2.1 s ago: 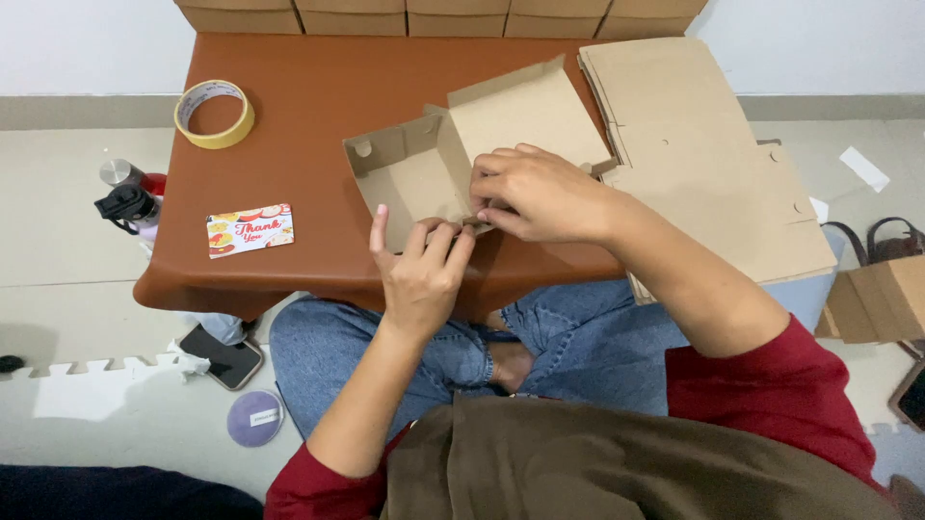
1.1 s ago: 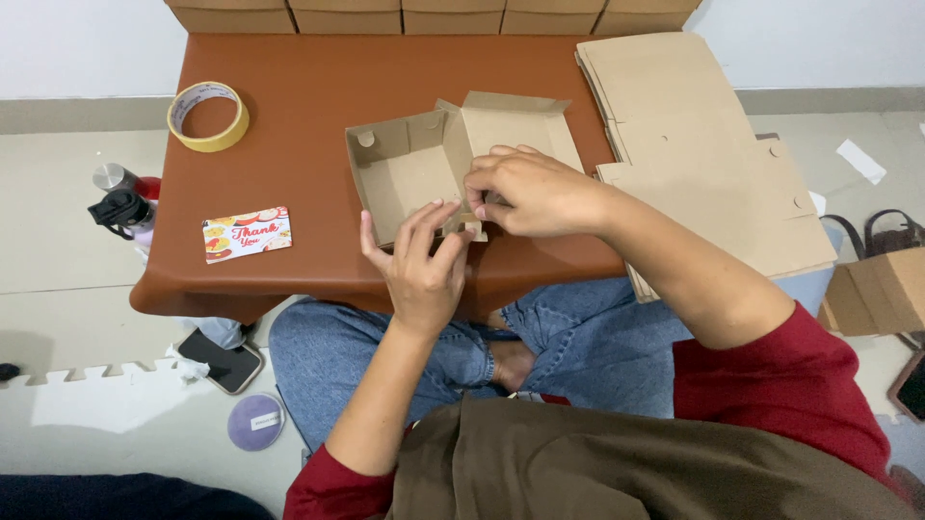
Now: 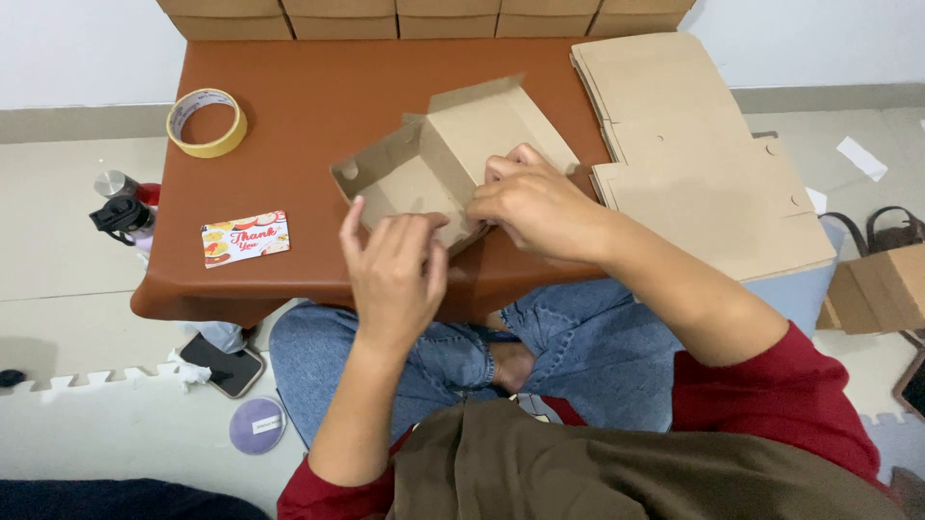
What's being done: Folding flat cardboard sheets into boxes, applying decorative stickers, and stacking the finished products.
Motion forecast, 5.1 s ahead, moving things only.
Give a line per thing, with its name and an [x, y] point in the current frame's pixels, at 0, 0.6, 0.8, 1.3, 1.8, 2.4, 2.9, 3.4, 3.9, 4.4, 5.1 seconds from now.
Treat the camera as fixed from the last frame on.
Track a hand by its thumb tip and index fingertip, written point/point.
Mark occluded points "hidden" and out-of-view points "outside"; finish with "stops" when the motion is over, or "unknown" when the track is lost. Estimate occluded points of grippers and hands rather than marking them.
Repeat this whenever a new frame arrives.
brown cardboard box with hinged lid: [451, 166] [448, 180] [448, 185] [459, 193] [473, 188] [475, 182] [472, 180] [465, 185] [463, 183] [461, 184] [476, 188]
left hand: [430, 235]/[445, 224] [417, 250]/[439, 223] [430, 242]/[422, 243] [450, 253]/[447, 253] [479, 243]/[474, 245] [485, 245]/[483, 245] [487, 245]/[480, 244] [474, 259]/[475, 244] [477, 254]/[476, 242] [482, 242]/[478, 235] [401, 275]/[393, 274]
right hand: [488, 218]/[491, 228] [472, 272]/[470, 257] [497, 259]/[490, 260] [509, 261]/[512, 266] [501, 267]/[503, 277] [500, 248]/[506, 263] [499, 240]/[515, 258] [507, 251]/[502, 236] [496, 241]/[487, 235] [508, 245]/[500, 244] [483, 265]/[472, 234]

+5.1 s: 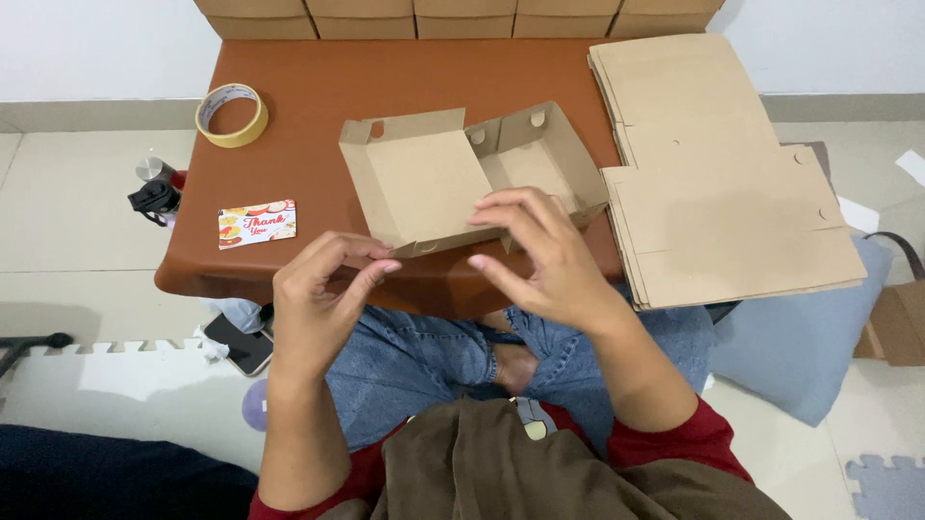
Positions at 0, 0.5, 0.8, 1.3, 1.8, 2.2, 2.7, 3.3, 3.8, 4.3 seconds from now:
brown cardboard box with hinged lid: [474, 179] [465, 192] [472, 193] [480, 191] [481, 190] [482, 190] [489, 200] [483, 195] [469, 189] [503, 206]
left hand: [397, 262]/[389, 260] [400, 268]/[400, 274] [425, 269]/[413, 281] [441, 273]/[420, 285] [422, 268]/[409, 292] [435, 272]/[418, 283] [441, 284]/[430, 291] [455, 304]/[438, 287] [455, 295]/[446, 288] [401, 283]/[442, 260]
right hand: [479, 256]/[468, 224] [445, 268]/[439, 265] [446, 262]/[446, 241] [450, 291]/[441, 284] [439, 290]/[433, 289] [447, 279]/[443, 288] [453, 296]/[453, 306] [457, 282]/[456, 294] [459, 282]/[461, 282] [603, 265]/[608, 277]

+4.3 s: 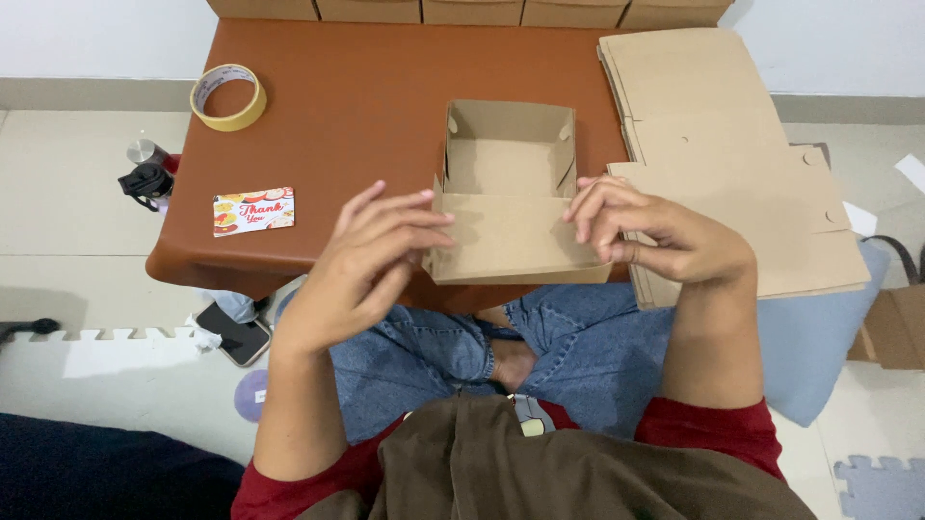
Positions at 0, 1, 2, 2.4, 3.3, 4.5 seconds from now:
brown cardboard box with hinged lid: [509, 196] [563, 170] [560, 166] [556, 152] [525, 150] [493, 119]
left hand: [403, 273]/[446, 250] [579, 268]/[589, 254] [572, 264]/[565, 273] [574, 247]/[570, 258] [588, 219]/[573, 206] [442, 219]/[441, 218]
right hand: [608, 259]/[612, 271] [604, 263]/[604, 247] [590, 277]/[586, 266] [604, 242]/[593, 230] [601, 230]/[601, 218] [507, 236]/[514, 231]

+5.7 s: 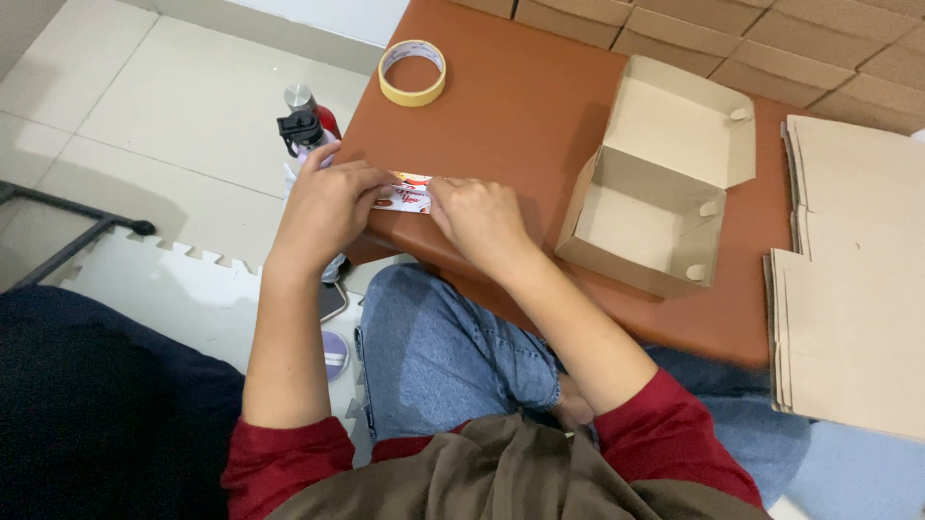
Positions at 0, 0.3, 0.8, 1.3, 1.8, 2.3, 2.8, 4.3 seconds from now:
brown cardboard box with hinged lid: [659, 176] [659, 176] [659, 176] [659, 176] [659, 182] [674, 184] [654, 226] [653, 225]
Thank You sticker card: [402, 192] [461, 200] [644, 230] [656, 235] [685, 244] [685, 244] [685, 244] hidden
left hand: [385, 190]/[387, 189] [435, 202]/[439, 193] [608, 199]/[607, 214] [615, 196]/[614, 197] [611, 115]/[595, 148] [598, 158]/[622, 112] [591, 182]/[622, 159] [585, 255]/[600, 224]
right hand: [439, 203]/[441, 200] [509, 211]/[501, 195] [675, 236]/[674, 241] [686, 233]/[671, 230] [749, 175]/[736, 162] [754, 215]/[761, 171] [752, 233]/[742, 205] [694, 294]/[692, 273]

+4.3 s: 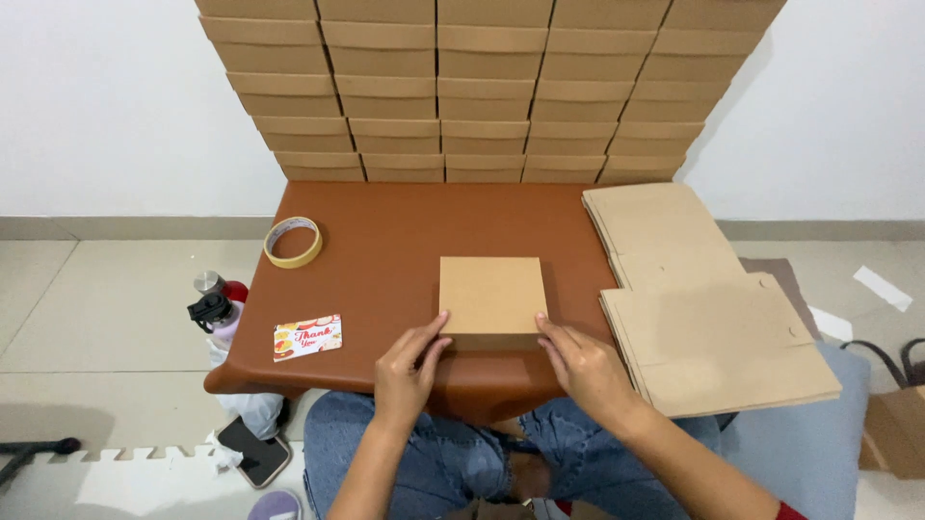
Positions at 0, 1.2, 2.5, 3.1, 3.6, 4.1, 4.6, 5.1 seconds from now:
brown cardboard box with hinged lid: [491, 300] outside outside hidden hidden hidden hidden hidden
left hand: [448, 340]/[448, 313] outside [393, 58]/outside [516, 348]/[513, 314] [526, 348]/[524, 314] [567, 350]/[573, 312] [664, 383]/[675, 375] [665, 384]/[682, 376]
right hand: [547, 342]/[537, 326] outside [464, 37]/outside [541, 356]/[535, 321] [550, 354]/[546, 319] [595, 379]/[598, 346] [675, 396]/[702, 366] [737, 394]/[770, 374]

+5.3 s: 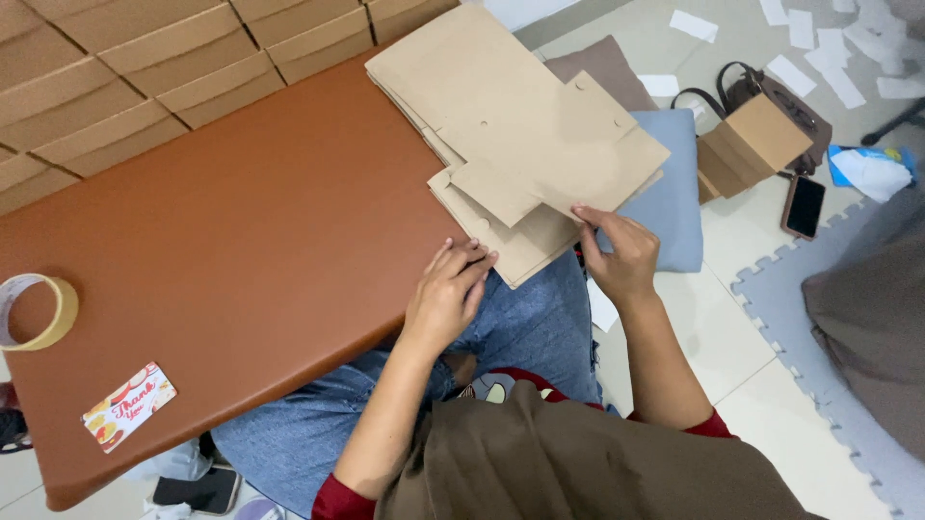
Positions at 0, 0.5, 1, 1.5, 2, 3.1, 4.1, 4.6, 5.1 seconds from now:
flat die-cut cardboard sheet: [517, 127] [393, 230] [269, 268] [267, 267] [262, 266] [269, 288] [307, 286] stops
left hand: [484, 276]/[496, 259] [375, 386]/[323, 339] [232, 394]/[232, 392] [220, 367]/[213, 358] [237, 374]/[203, 345] [293, 367]/[206, 344] [309, 291]/[270, 261] [314, 292]/[273, 260] [347, 303]/[274, 262]
right hand: [584, 217]/[578, 215] [381, 361]/[366, 353] [371, 307]/[352, 304] [323, 370]/[300, 317] [275, 427]/[232, 367] [333, 317]/[314, 271] [362, 324]/[369, 262] [314, 289]/[324, 243] [356, 371]/[347, 305]

